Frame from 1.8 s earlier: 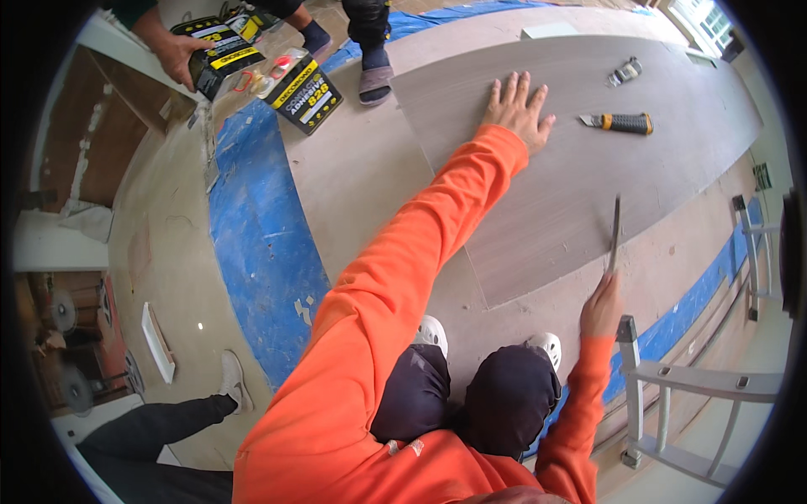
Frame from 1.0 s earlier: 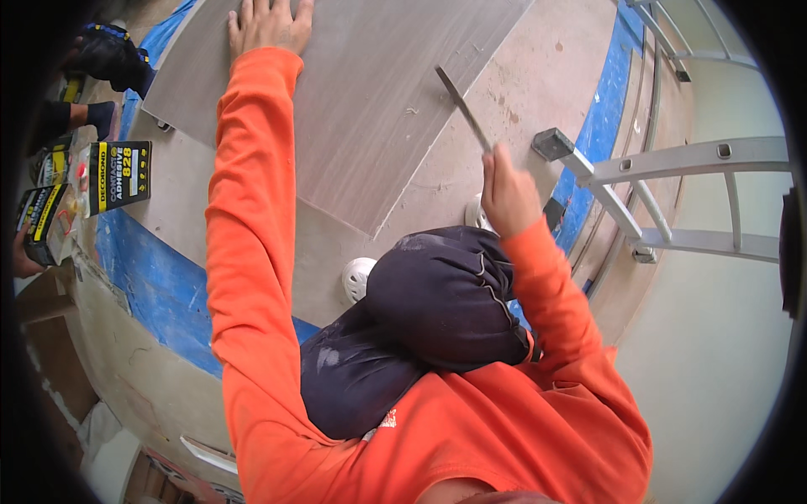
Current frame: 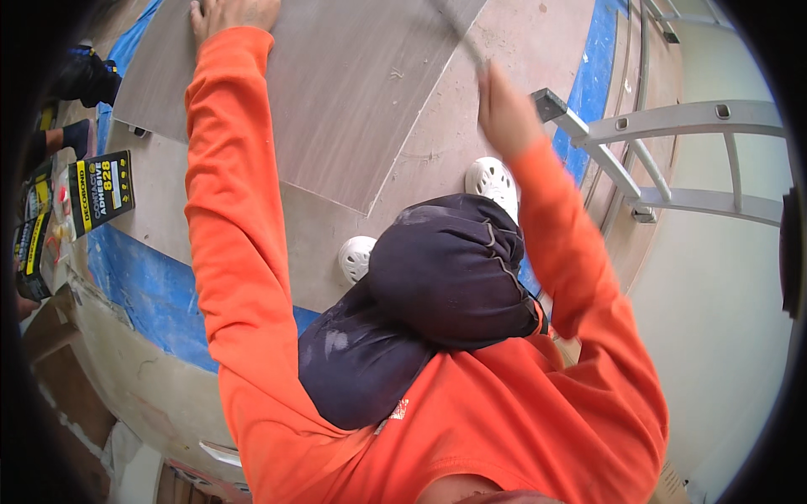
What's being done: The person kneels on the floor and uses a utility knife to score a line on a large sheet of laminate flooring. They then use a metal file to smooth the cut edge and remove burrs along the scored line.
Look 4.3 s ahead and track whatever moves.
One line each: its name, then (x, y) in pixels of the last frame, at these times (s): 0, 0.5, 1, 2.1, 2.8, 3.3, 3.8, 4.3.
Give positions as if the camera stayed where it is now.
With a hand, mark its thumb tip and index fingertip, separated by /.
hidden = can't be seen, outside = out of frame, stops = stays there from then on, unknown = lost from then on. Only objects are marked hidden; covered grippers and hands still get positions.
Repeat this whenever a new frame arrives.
metal file with black and yellow handle: (470, 48) (479, 81) (498, 36) (431, 77) (458, 14) (451, 70) (452, 131) (455, 81)
right hand: (478, 74)/(482, 75) (480, 108)/(487, 104) (493, 52)/(496, 56) (442, 92)/(444, 78) (453, 48)/(459, 46) (462, 97)/(467, 99) (457, 161)/(460, 155) (458, 112)/(469, 116)

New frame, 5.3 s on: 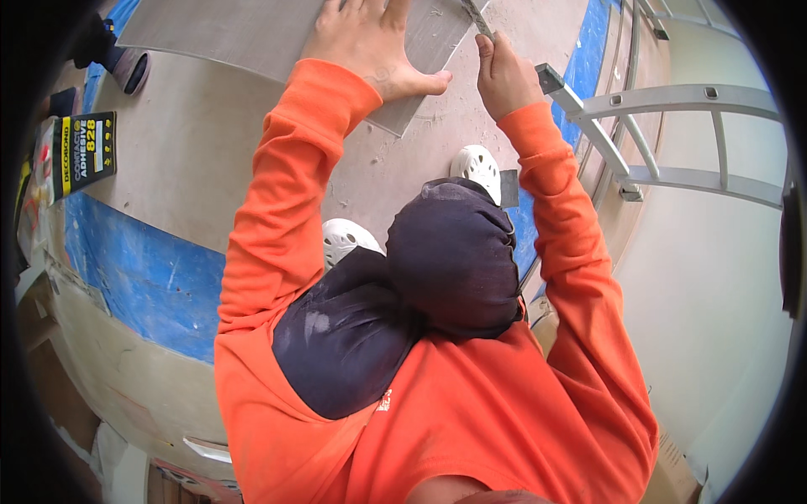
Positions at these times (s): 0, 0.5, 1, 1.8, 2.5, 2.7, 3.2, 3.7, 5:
metal file with black and yellow handle: (479, 21) (465, 73) (471, 61) (446, 44) (419, 81) (405, 105) (425, 92) (474, 93) (474, 93)
left hand: (434, 71)/outside (433, 80)/outside (424, 78)/outside outside (451, 20)/outside (404, 113)/(362, 7) (403, 27)/outside (450, 74)/(476, 30) (407, 91)/(356, 5)
right hand: (475, 40)/(488, 50) (466, 96)/(479, 99) (469, 85)/(479, 93) (453, 67)/(466, 81) (461, 106)/(467, 111) (456, 127)/(455, 127) (445, 118)/(453, 122) (490, 56)/(499, 54) (494, 6)/outside

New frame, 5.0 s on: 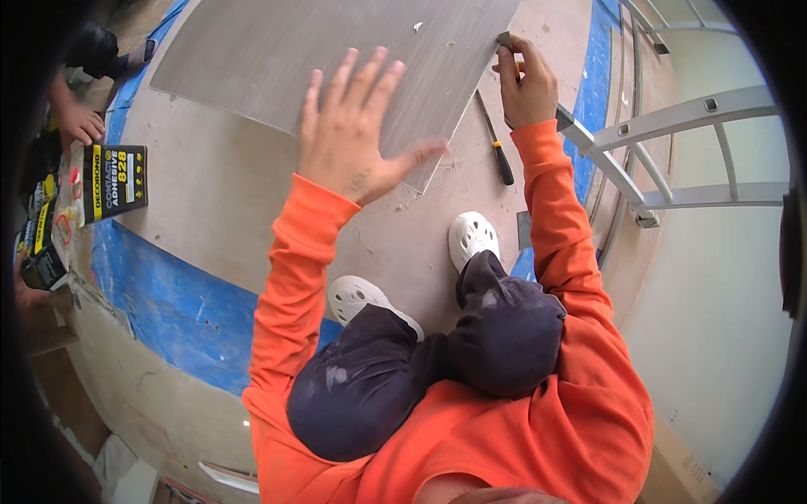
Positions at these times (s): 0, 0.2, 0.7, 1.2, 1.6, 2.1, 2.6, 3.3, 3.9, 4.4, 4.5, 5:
large grey wood-grain laminate panel: (347, 44) (347, 44) (317, 90) (316, 114) (322, 101) (319, 111) (327, 116) (384, 135) (390, 139) (332, 104) stops
small folded piece of sandpaper: (504, 39) (500, 41) (490, 57) (434, 153) (500, 50) (498, 45) (492, 47) (451, 127) (418, 187) (500, 43) (498, 40) (494, 46)
left hand: (425, 143)/(374, 60) (289, 125)/(251, 146) (355, 102)/(343, 93) (352, 104)/(340, 96) (351, 101)/(337, 91) (354, 103)/(341, 92) (350, 106)/(342, 96) (355, 101)/(343, 90) (352, 96)/(347, 87) (357, 98)/(340, 90) stops
right hand: (502, 49)/(504, 38) (500, 51)/(501, 43) (492, 69)/(491, 61) (448, 166)/(434, 154) (507, 64)/(503, 54) (501, 51)/(499, 46) (499, 55)/(498, 50) (458, 135)/(454, 128) (440, 191)/(429, 184) (501, 54)/(506, 46) (500, 51)/(506, 44) (499, 53)/(500, 48)

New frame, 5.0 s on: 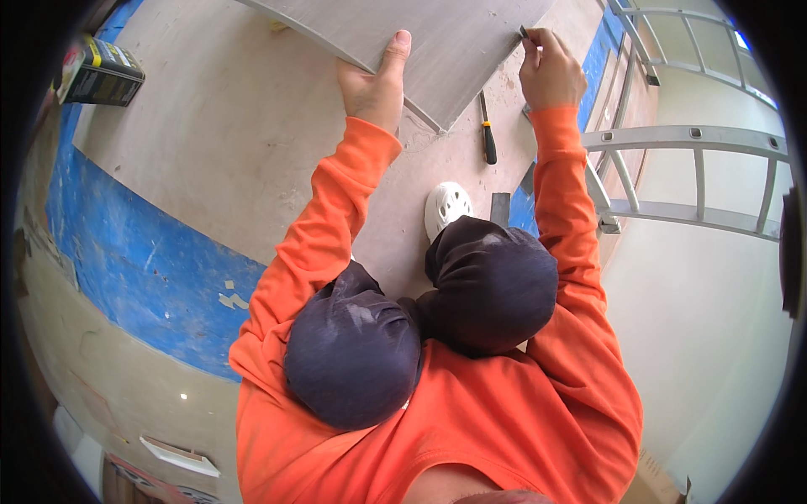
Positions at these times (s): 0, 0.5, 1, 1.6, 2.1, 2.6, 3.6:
large grey wood-grain laminate panel: (397, 19) (395, 19) (394, 16) (393, 22) (394, 12) outside outside
small folded piece of sandpaper: (523, 33) (527, 44) (540, 21) (480, 80) (523, 33) (483, 83) (483, 78)
right hand: (527, 39)/(527, 36) (526, 54)/(529, 50) (539, 28)/(542, 26) (490, 87)/(488, 80) (526, 41)/(526, 39) (486, 94)/(486, 90) (488, 88)/(487, 85)

